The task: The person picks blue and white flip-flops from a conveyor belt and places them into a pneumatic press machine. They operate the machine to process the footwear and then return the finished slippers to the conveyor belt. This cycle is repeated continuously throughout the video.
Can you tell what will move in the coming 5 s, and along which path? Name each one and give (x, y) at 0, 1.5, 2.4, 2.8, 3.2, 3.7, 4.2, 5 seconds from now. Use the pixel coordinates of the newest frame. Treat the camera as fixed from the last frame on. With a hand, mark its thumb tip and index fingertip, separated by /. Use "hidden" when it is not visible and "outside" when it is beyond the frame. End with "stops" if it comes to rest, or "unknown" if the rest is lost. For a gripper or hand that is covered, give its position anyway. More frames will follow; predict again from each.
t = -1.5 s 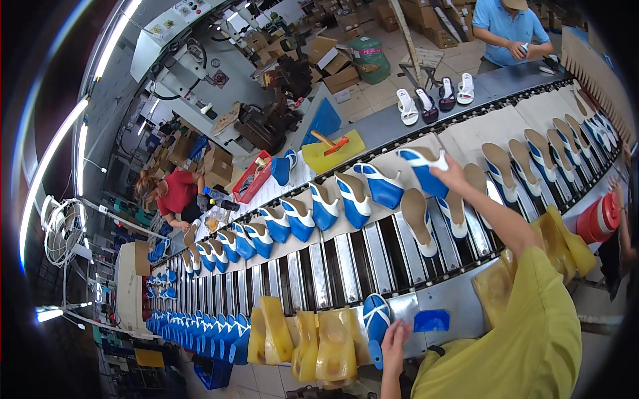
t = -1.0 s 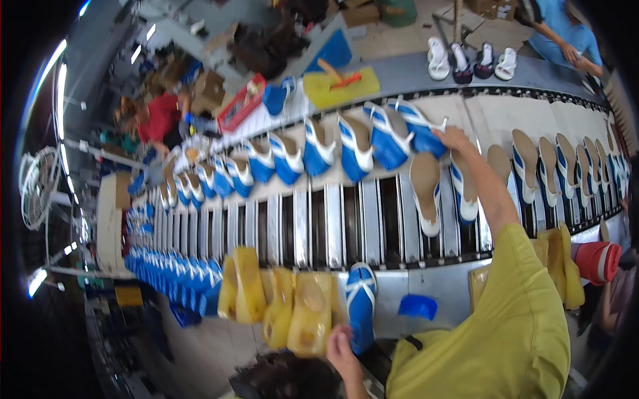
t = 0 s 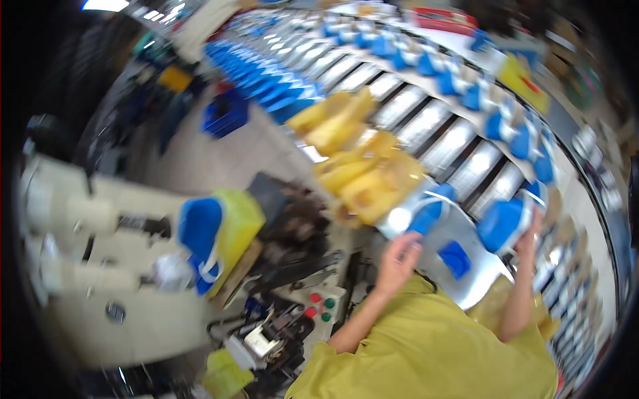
blue and white sandal on last: (429, 211) (429, 211) (426, 217) (414, 235) (344, 315) (297, 384) outside outside
blue and white sandal on last: (509, 219) (452, 244) (451, 252) stops
curved blue plastic pad: (454, 259) (495, 225) (478, 202) (438, 150) (290, 315) (244, 390) (206, 381) outside
left hand: (417, 245)/(418, 236) (434, 272)/(436, 247) (422, 199)/(422, 203) (393, 225)/(418, 231) (330, 310)/(340, 275) (291, 377)/(290, 346) outside/(270, 368) (267, 384)/(266, 366)
right hand: (535, 211)/(529, 206) (496, 236)/(493, 239) (487, 210)/(485, 201) (460, 140)/(450, 118) (369, 248)/(333, 238) (293, 348)/(260, 341) outside/(222, 366) outside/(197, 398)

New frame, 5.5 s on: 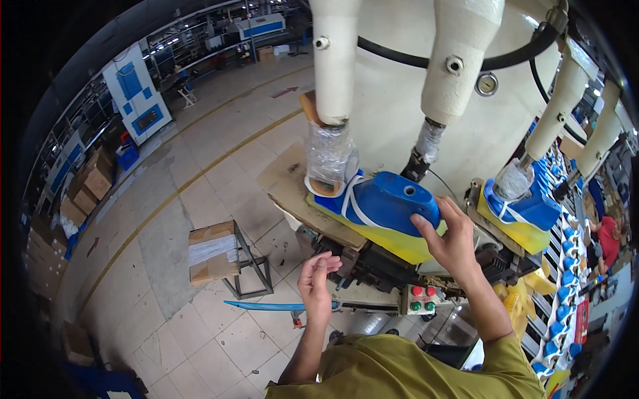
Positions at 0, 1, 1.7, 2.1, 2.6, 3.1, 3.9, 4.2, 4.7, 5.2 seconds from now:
blue and white sandal on last: (524, 206) (524, 206) (524, 206) (524, 206) (524, 206) (524, 206) (520, 207) (530, 240) (495, 283) (493, 335)
curved blue plastic pad: (494, 197) (494, 197) (494, 197) (494, 197) (494, 197) (494, 197) (494, 197) (520, 211) (506, 219) (516, 388)
left hand: (321, 259)/(330, 252) (393, 288)/(399, 284) (406, 332)/(419, 314) (403, 327)/(416, 310) (416, 318)/(422, 307) (469, 324)/(476, 314) (535, 251)/(530, 234) (508, 218)/(528, 228) (506, 253)/(514, 270) (511, 313)/(517, 331)
right hand: (417, 218)/(426, 200) (423, 214)/(428, 204) (422, 215)/(430, 208) (425, 213)/(431, 208) (432, 204)/(437, 204) (506, 266)/(513, 249) (541, 217)/(547, 211) (545, 254)/(558, 247) (519, 221)/(521, 218) (515, 398)/outside

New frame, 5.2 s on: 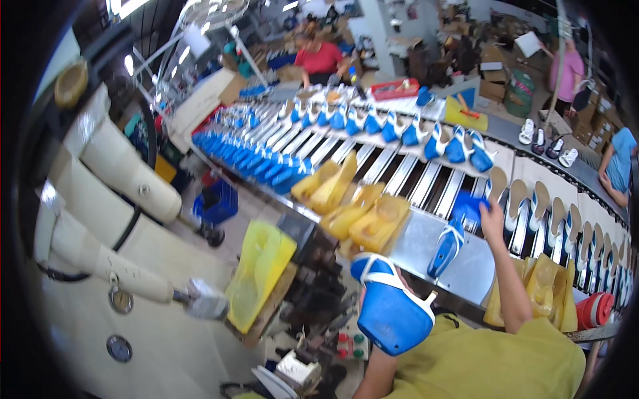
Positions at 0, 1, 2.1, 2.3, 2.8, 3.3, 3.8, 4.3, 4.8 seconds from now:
blue and white sandal on last: (446, 249) (446, 249) (433, 263) (435, 263) (422, 247) (419, 242) (417, 246) (417, 250) (432, 239)
blue and white sandal on last: (392, 307) (501, 180) (491, 159) stops
blue and white sandal on last: (494, 188) (494, 188) (492, 183) (486, 189) (484, 212) (449, 242) (444, 249) stops
curved blue plastic pad: (469, 207) (475, 264) (475, 264) (475, 264) (475, 264) (475, 264) (467, 265) (489, 235) (441, 174)
left hand: (367, 288)/(393, 270) (474, 208)/(470, 212) (424, 255)/(421, 266) (429, 252)/(427, 268) (416, 237)/(422, 248) (409, 232)/(419, 240) (409, 234)/(414, 243) (406, 241)/(417, 249) (425, 240)/(428, 247)
right hand: (482, 203)/(486, 201) (517, 190)/(513, 192) (491, 187)/(502, 185) (474, 212)/(484, 209) (500, 210)/(498, 211) (456, 264)/(449, 260) (469, 272)/(472, 257) (493, 233)/(493, 235) (442, 174)/(428, 158)

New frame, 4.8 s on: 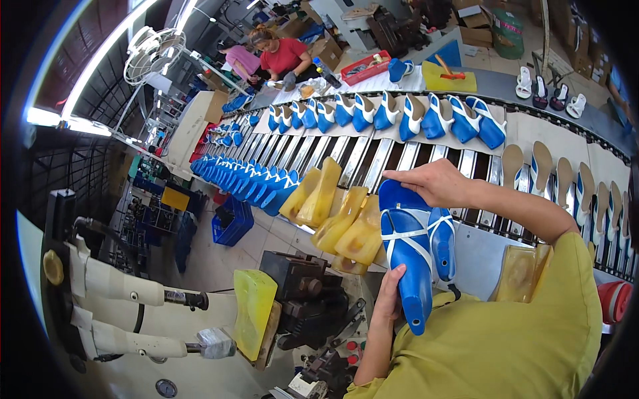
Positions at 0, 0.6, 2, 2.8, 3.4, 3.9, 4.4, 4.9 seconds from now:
blue and white sandal on last: (409, 261) (391, 305) (215, 324) (233, 315) (237, 313) (232, 307) stops
curved blue plastic pad: (401, 196) (355, 261) (232, 340) (237, 349) stops
left hand: (400, 265)/(414, 262) (380, 303)/(400, 289) (370, 318)/(367, 312) (384, 327)/(378, 330) (395, 335)/(380, 338) (384, 336)/(375, 331) outside outside
right hand: (408, 188)/(386, 174) (361, 249)/(336, 221) (226, 309)/(215, 300) (232, 276)/(230, 274) (238, 275)/(236, 273) (230, 259)/(225, 253) outside outside

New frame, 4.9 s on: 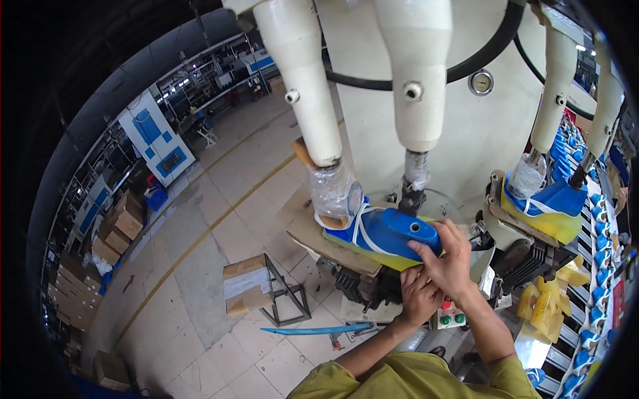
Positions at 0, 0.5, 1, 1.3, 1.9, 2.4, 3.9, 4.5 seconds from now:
blue and white sandal on last: (387, 232) (381, 244) (440, 315) (523, 317) (549, 346) (557, 391) hidden hidden
blue and white sandal on last: (534, 377) (534, 377) (534, 377) (534, 377) (534, 377) (534, 377) (516, 365) (528, 353)
curved blue plastic pad: (342, 231) (355, 228) (374, 274) (586, 282) (486, 393) outside stops
left hand: (443, 283)/(443, 275) (384, 289)/(402, 273) (416, 310)/(438, 291) (512, 290)/(524, 304) (550, 336)/(552, 342) (572, 371)/(558, 389) (532, 362)/(515, 353) (536, 340)/(529, 337)
right hand: (415, 244)/(428, 228) (397, 255)/(415, 236) (492, 303)/(511, 270) (601, 309)/(609, 303) outside outside outside outside

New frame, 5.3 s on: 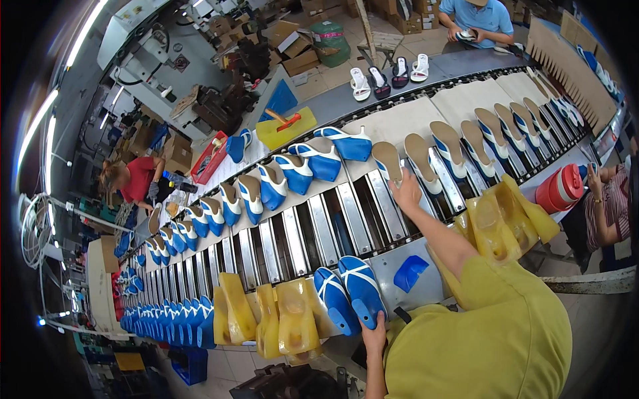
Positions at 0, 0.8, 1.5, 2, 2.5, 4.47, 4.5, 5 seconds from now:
blue and white sandal on last: (335, 300) (335, 300) (335, 300) (335, 300) (326, 328) hidden hidden hidden
blue and white sandal on last: (390, 170) (401, 195) (401, 195) (401, 195) (401, 195) hidden hidden hidden
blue and white sandal on last: (422, 163) (426, 173) (431, 184) (431, 184) (431, 184) hidden hidden hidden
blue and white sandal on last: (448, 148) (448, 148) (459, 171) (460, 168) (460, 168) hidden hidden hidden
curved blue plastic pad: (410, 273) (410, 273) (410, 273) (407, 279) (358, 231) hidden hidden hidden
left hand: (382, 313)/(362, 309) (376, 347)/(376, 342) (321, 332)/(325, 329) (317, 301)/(329, 301) (306, 327)/(322, 317) outside outside outside
right hand: (394, 180)/(400, 173) (435, 196)/(437, 196) (474, 184)/(475, 181) (406, 277)/(399, 268) (366, 230)/(347, 210) unknown

